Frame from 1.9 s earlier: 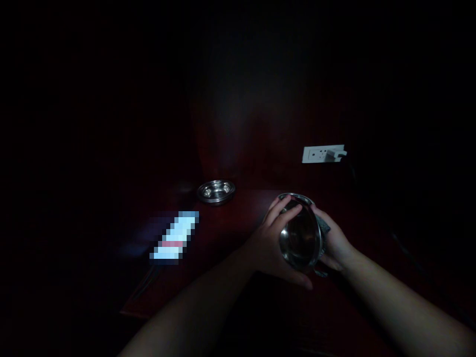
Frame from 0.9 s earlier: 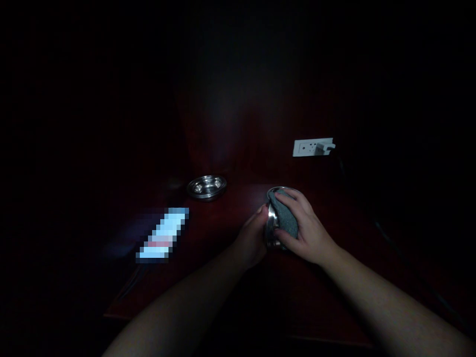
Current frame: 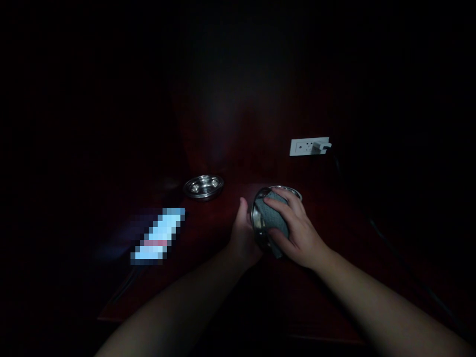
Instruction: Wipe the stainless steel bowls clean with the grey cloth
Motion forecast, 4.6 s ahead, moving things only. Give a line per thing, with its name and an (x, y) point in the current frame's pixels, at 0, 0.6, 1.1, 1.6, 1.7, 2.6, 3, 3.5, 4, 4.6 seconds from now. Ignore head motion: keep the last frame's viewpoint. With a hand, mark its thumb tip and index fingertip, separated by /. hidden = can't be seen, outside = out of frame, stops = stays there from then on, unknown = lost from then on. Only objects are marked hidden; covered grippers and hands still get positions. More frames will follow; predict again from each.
stainless steel bowl: (268, 218) (270, 211) (276, 215) (280, 216) (280, 216) (280, 215) (279, 213) (276, 214) stops
grey cloth: (274, 219) (277, 218) (281, 215) (286, 214) (286, 214) (284, 214) (284, 214) (280, 218) stops
left hand: (245, 197)/(279, 198) (269, 208)/(281, 203) (285, 227)/(282, 215) (291, 243)/(286, 224) (290, 245)/(286, 225) (291, 243)/(285, 220) (290, 238)/(282, 220) (268, 211)/(274, 218) (275, 213)/(284, 201) (271, 207)/(279, 205)
right hand: (269, 231)/(265, 201) (279, 217)/(275, 192) (279, 215)/(278, 189) (282, 212)/(283, 189) (283, 211)/(283, 190) (285, 217)/(277, 197) (283, 217)/(276, 192) (280, 224)/(270, 196) stops

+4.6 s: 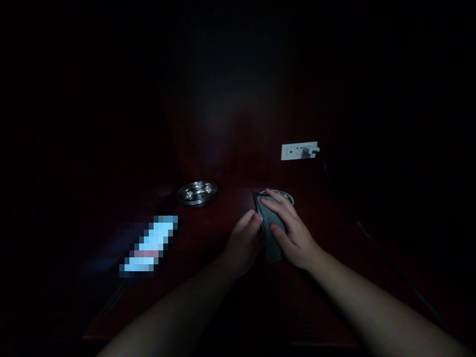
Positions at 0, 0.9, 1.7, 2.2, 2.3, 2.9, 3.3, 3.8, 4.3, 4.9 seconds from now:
left hand: (261, 212)/(270, 210) (276, 230)/(283, 220) (278, 246)/(282, 227) (275, 241)/(280, 216) (269, 236)/(279, 219) (267, 232)/(275, 218) (251, 208)/(266, 206) (266, 215)/(274, 202) (268, 221)/(278, 219) (270, 222)/(280, 213)
right hand: (271, 226)/(262, 201) (275, 220)/(266, 198) (273, 231)/(269, 194) (274, 224)/(268, 194) (270, 228)/(268, 193) (265, 232)/(268, 192) (262, 244)/(262, 198) (270, 226)/(264, 197) stops

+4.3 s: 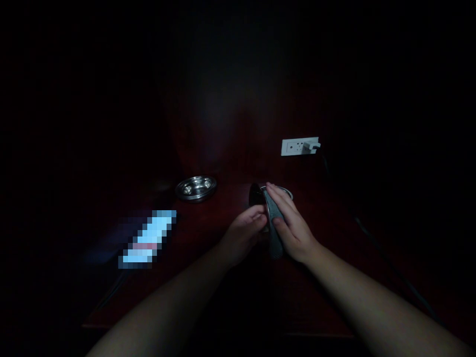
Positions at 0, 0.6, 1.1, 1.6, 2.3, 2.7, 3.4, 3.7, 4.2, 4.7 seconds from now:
stainless steel bowl: (263, 210) (265, 212) (264, 211) (256, 209) (253, 212) (253, 213) (251, 210) (254, 206) (264, 205) (264, 209)
grey cloth: (274, 221) (274, 220) (273, 218) (265, 213) (265, 212) (264, 213) (264, 211) (269, 209) (279, 207) (273, 206)
left hand: (267, 216)/(277, 213) (269, 216)/(278, 208) (267, 213)/(275, 207) (262, 214)/(264, 199) (252, 214)/(258, 201) (243, 199)/(262, 198) (235, 197)/(257, 194) (241, 209)/(267, 201) (280, 251)/(288, 219) (250, 206)/(273, 203)
right hand: (273, 220)/(268, 189) (271, 219)/(266, 190) (265, 227)/(274, 189) (263, 227)/(258, 192) (265, 220)/(260, 196) (263, 225)/(260, 196) (259, 223)/(260, 194) (261, 224)/(265, 191) (275, 221)/(275, 190) (283, 203)/(274, 191)

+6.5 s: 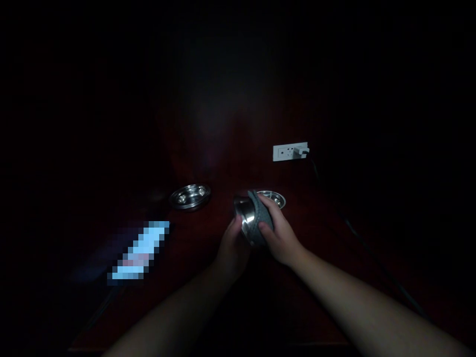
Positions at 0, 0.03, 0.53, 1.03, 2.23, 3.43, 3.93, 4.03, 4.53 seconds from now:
stainless steel bowl: (249, 218) (249, 219) (249, 220) (257, 217) (264, 220) (262, 219) (264, 225) (265, 223) (262, 218)
grey cloth: (260, 216) (260, 217) (260, 219) (268, 213) (279, 216) (277, 216) (278, 218) (271, 217) (275, 215)
left hand: (240, 213)/(257, 207) (236, 210)/(256, 206) (234, 209)/(258, 209) (260, 236)/(275, 218) (277, 251)/(289, 246) (279, 250)/(283, 246) (288, 271)/(290, 232) (283, 259)/(282, 225) (277, 245)/(277, 248)
right hand: (259, 223)/(259, 196) (257, 225)/(258, 196) (255, 226)/(255, 197) (265, 220)/(263, 197) (279, 197)/(273, 195) (278, 202)/(270, 197) (276, 203)/(269, 201) (269, 215)/(264, 198) (281, 202)/(267, 191)

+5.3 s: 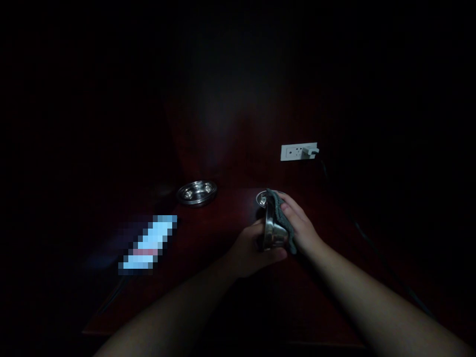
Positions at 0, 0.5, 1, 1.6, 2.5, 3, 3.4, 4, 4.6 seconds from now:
stainless steel bowl: (274, 224) (267, 226) (266, 226) (262, 221) (262, 215) (263, 216) (266, 218) (275, 219) (264, 219)
grey cloth: (283, 219) (277, 219) (277, 219) (279, 216) (281, 214) (277, 208) (277, 210) (284, 204) (275, 208)
left hand: (287, 257)/(287, 243) (280, 247)/(281, 220) (288, 268)/(290, 234) (262, 218)/(267, 217) (267, 229)/(270, 236) (279, 244)/(277, 230) (283, 246)/(283, 238) (288, 259)/(289, 238) (285, 244)/(282, 233)
right hand: (281, 204)/(271, 195) (278, 221)/(267, 199) (278, 223)/(267, 199) (276, 220)/(269, 196) (284, 205)/(272, 192) (281, 213)/(271, 191) (279, 216)/(270, 193) (290, 204)/(274, 194) (277, 218)/(267, 196)

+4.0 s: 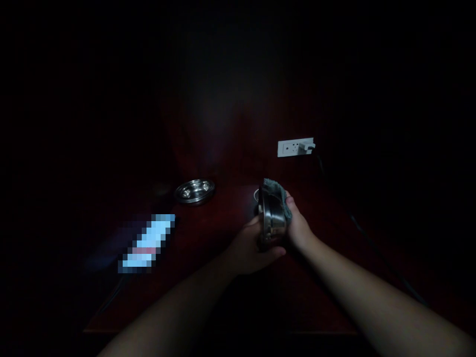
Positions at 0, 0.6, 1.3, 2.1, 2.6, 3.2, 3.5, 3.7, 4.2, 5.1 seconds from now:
stainless steel bowl: (272, 214) (262, 214) (268, 212) (266, 212) (266, 212) (266, 212) (266, 211) (266, 211) (257, 208) (252, 205)
grey cloth: (281, 199) (272, 203) (283, 214) (283, 215) (284, 214) (283, 215) (283, 215) (281, 212) (274, 213) (262, 207)
left hand: (285, 253)/(286, 232) (282, 238)/(279, 228) (283, 248)/(283, 232) (281, 247)/(283, 225) (281, 246)/(282, 225) (281, 245)/(282, 225) (281, 243)/(282, 225) (280, 242)/(281, 223) (279, 240)/(278, 217) (270, 226)/(269, 206)
right hand: (287, 200)/(271, 190) (274, 214)/(264, 192) (283, 195)/(261, 199) (281, 193)/(265, 199) (281, 194)/(265, 199) (282, 193)/(264, 200) (281, 193)/(264, 200) (280, 194)/(263, 200) (272, 206)/(261, 202) (266, 214)/(263, 192)

